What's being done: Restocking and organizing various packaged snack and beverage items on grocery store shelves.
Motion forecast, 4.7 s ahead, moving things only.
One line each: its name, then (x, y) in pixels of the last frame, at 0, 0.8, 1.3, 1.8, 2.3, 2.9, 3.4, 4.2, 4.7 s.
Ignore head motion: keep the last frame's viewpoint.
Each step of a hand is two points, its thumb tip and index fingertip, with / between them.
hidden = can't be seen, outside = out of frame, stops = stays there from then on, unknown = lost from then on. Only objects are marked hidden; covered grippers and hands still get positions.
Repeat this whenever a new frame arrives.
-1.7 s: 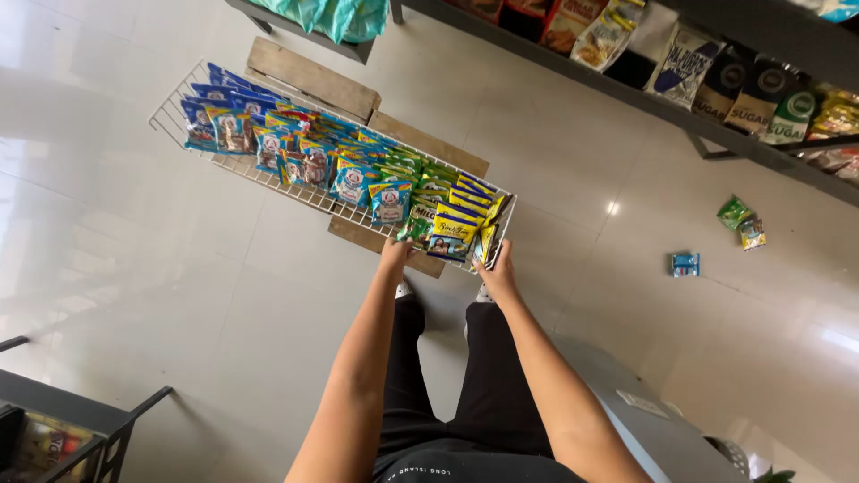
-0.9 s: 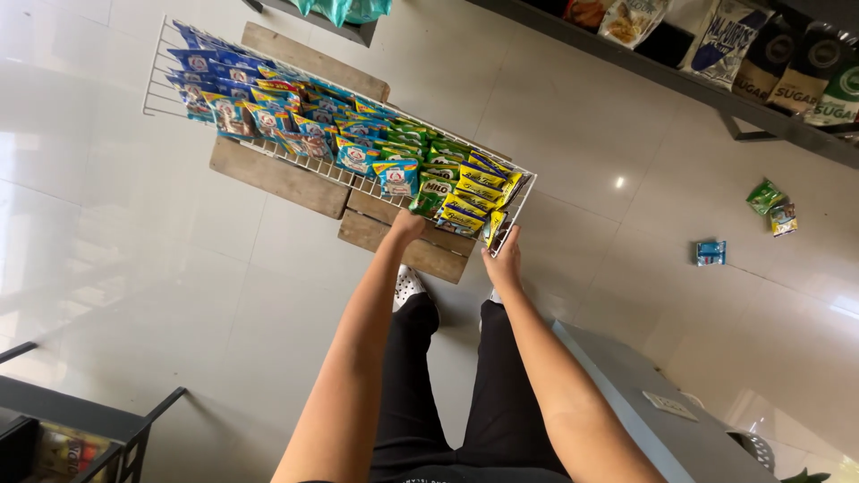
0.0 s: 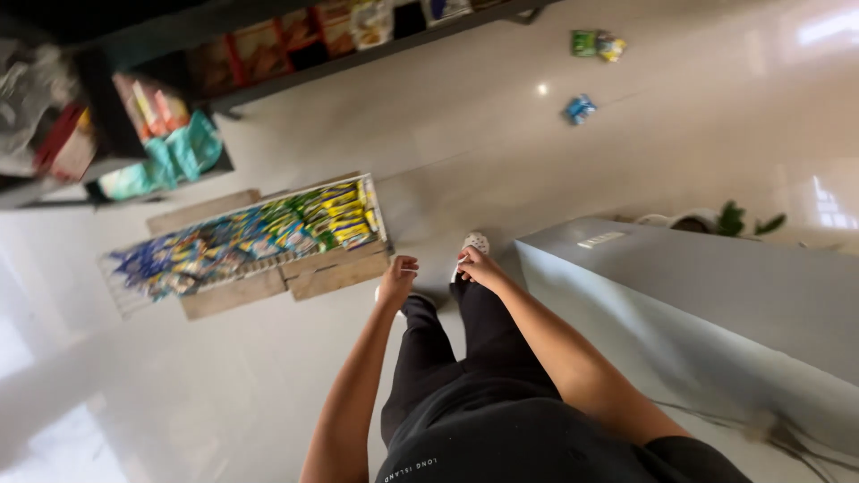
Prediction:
left hand: (412, 275)/(415, 260) (521, 102)/(527, 97) outside outside outside outside outside (673, 81)/(664, 86) (589, 104)/(568, 107)
right hand: (458, 265)/(458, 259) (614, 124)/(608, 126) (765, 43)/(756, 39) outside outside outside outside outside (629, 38)/(605, 55)

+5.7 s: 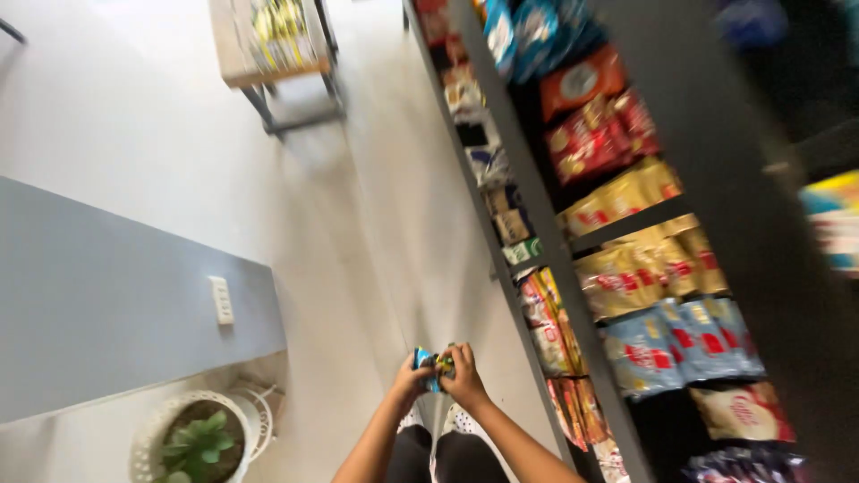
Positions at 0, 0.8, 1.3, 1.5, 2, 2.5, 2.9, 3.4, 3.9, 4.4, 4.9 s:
small light blue sachet: (425, 366) (355, 304) (511, 144) (652, 151) (801, 71) outside outside outside outside outside outside
green Milo sachet: (446, 362) (402, 301) (550, 186) (653, 217) (742, 206) outside outside outside outside outside outside
yellow sachet: (444, 370) (382, 353) (510, 236) (603, 243) (710, 213) outside outside outside outside outside outside
light blue and yellow milk sachet: (835, 221) (835, 221) (835, 221) (835, 221) (745, 226) hidden hidden hidden hidden hidden hidden
dark blue milk sachet: (752, 20) (752, 20) (752, 20) (752, 20) (752, 20) (752, 20) (752, 20) outside hidden hidden hidden
left hand: (435, 369)/(432, 358) (385, 333)/(373, 291) (543, 207)/(541, 139) (648, 230)/(666, 142) (755, 181)/outside outside outside outside outside outside outside
right hand: (444, 376)/(443, 357) (373, 310)/(384, 291) (849, 237)/(834, 217) outside outside outside outside outside outside outside outside

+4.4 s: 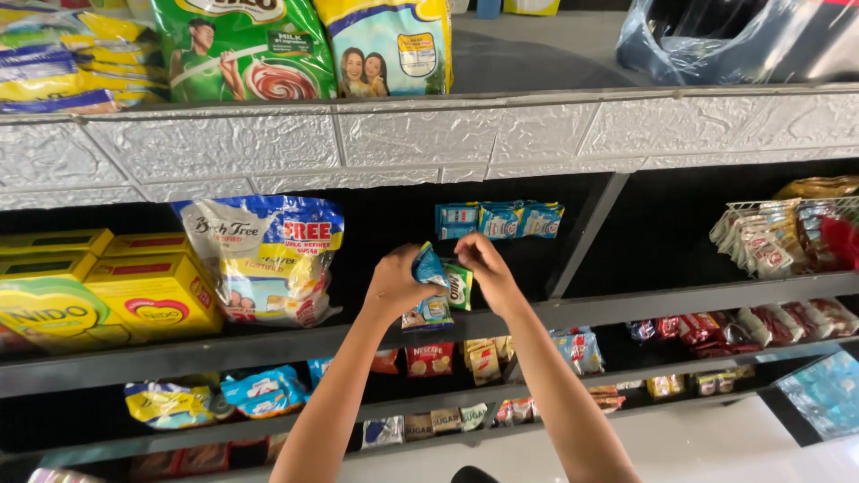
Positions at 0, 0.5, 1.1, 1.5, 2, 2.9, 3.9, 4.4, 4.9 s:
small light blue sachet: (429, 268) (427, 241) (408, 272) (356, 337) (324, 427) (399, 292) (333, 366) outside outside
green Milo sachet: (458, 286) (457, 253) (441, 280) (397, 332) (368, 405) (436, 295) (384, 359) outside outside
yellow sachet: (428, 314) (434, 283) (420, 313) (386, 367) (372, 440) (420, 335) (378, 401) outside outside
dark blue milk sachet: hidden hidden hidden (398, 302) (368, 369) hidden hidden hidden hidden
dark blue milk sachet: hidden hidden hidden (377, 307) (343, 381) hidden (374, 333) outside outside
light blue Bear Brand sachet strip: (521, 220) (521, 220) (510, 259) (446, 285) (440, 307) (474, 310) (470, 351) outside outside
light blue sachet stack: (456, 220) (456, 220) (456, 220) (456, 220) (456, 220) (443, 238) (401, 293) (308, 460) outside
left hand: (447, 295)/(428, 261) (442, 258)/(423, 241) (427, 289)/(400, 272) (387, 351)/(343, 311) (369, 410)/(301, 392) (421, 307)/(392, 279) (378, 370)/(337, 354) outside outside
right hand: (457, 256)/(453, 252) (483, 234)/(490, 193) (461, 284)/(458, 264) (443, 304)/(437, 262) (435, 303)/(443, 259) (441, 266)/(443, 227) (435, 337)/(439, 323) outside/(347, 482) outside

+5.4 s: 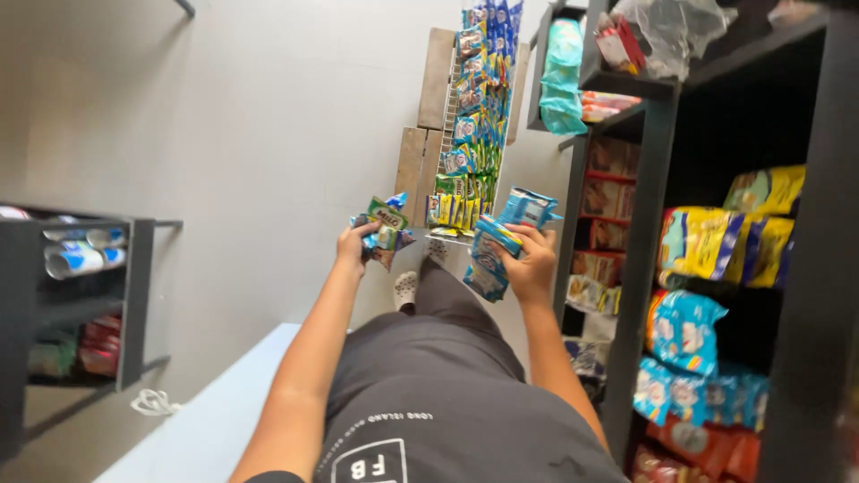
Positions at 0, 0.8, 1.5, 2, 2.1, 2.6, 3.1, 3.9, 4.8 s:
small light blue sachet: (362, 225) (264, 124) (299, 81) (388, 52) (399, 49) (433, 39) (437, 81) (414, 38) (423, 72)
green Milo sachet: (387, 219) (286, 121) (319, 96) (385, 64) (395, 59) (429, 50) (435, 90) (435, 51) (439, 48)
yellow sachet: (385, 241) (281, 144) (300, 111) (366, 59) (377, 53) (412, 34) (416, 75) (420, 60) (433, 68)
dark blue milk sachet: (396, 203) (297, 102) (341, 89) (407, 56) (418, 55) hidden hidden (451, 32) (451, 22)
light blue Bear Brand sachet strip: (491, 258) (408, 161) (414, 204) (419, 191) (419, 184) (429, 162) stops
light blue sachet stack: (529, 211) (427, 116) (456, 217) (431, 229) (407, 210) (406, 169) (427, 214) (442, 122) (458, 72)
left hand: (379, 221)/(370, 221) (281, 123)/(272, 121) (313, 91)/(304, 84) (383, 66)/(386, 49) (391, 65)/(395, 47) (423, 51)/(429, 35) (427, 90)/(432, 76) (431, 50)/(417, 45) (438, 44)/(411, 56)
right hand: (488, 244)/(501, 237) (382, 149)/(395, 131) (424, 186)/(438, 199) (438, 188)/(434, 203) (436, 180)/(426, 195) (435, 158)/(427, 168) (428, 193)/(439, 187) (449, 117)/(458, 97) (474, 54)/(482, 41)

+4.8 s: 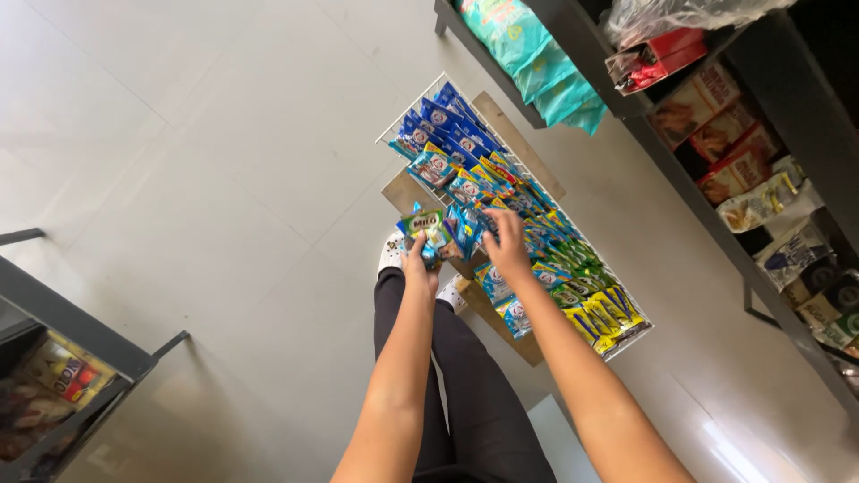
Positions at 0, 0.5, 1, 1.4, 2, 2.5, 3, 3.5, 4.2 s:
white wire basket of sachets: (517, 221) (514, 219) (522, 222) (549, 222) (565, 230) stops
small light blue sachet: (429, 250) (423, 222) (431, 217) (466, 214) (461, 217) (464, 214) (464, 214) (464, 214) hidden
green Milo sachet: (424, 224) (438, 198) (452, 193) (488, 188) (485, 186) (489, 182) (489, 182) (489, 182) hidden
yellow sachet: (438, 241) (447, 217) (460, 214) (494, 209) (485, 213) (486, 200) (486, 200) (486, 200) hidden
dark blue milk sachet: (426, 219) (414, 203) (427, 196) (458, 190) (458, 165) (458, 165) (458, 165) (458, 165) hidden
light blue sachet stack: (466, 225) (493, 237) (493, 237) (493, 237) (493, 237) (493, 237) hidden hidden hidden
left hand: (422, 227)/(401, 243) (446, 209)/(409, 221) (461, 211)/(419, 217) (495, 214)/(450, 208) (461, 231)/(446, 179) (462, 238)/(435, 192) (465, 234)/(445, 197) (381, 223)/(369, 211) outside
right hand: (487, 231)/(482, 213) (564, 202)/(566, 189) (578, 214)/(575, 210) (606, 229)/(603, 223) (495, 247)/(511, 219) (525, 223)/(535, 197) (500, 190)/(514, 163) (465, 256)/(467, 230) outside

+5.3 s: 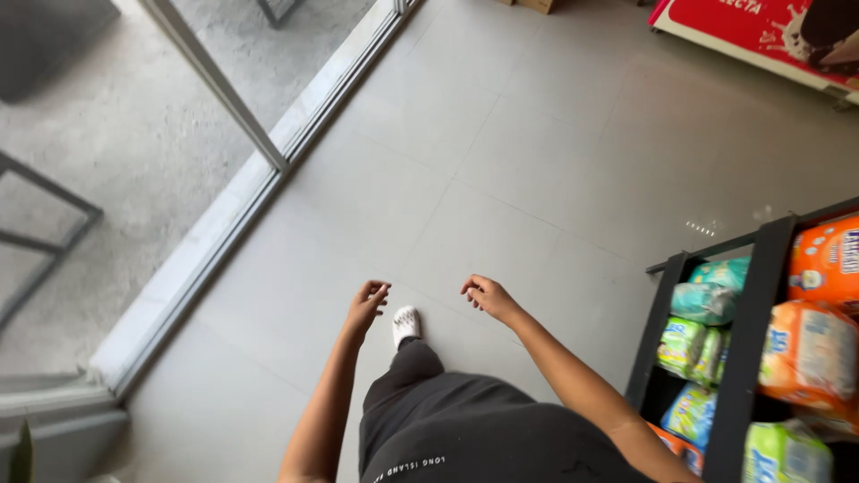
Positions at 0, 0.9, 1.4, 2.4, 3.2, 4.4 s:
small open cardboard box: hidden outside outside outside outside (501, 21)
left hand: (387, 284)/(388, 286) outside outside outside outside outside
right hand: (471, 291)/(463, 293) outside outside outside outside outside

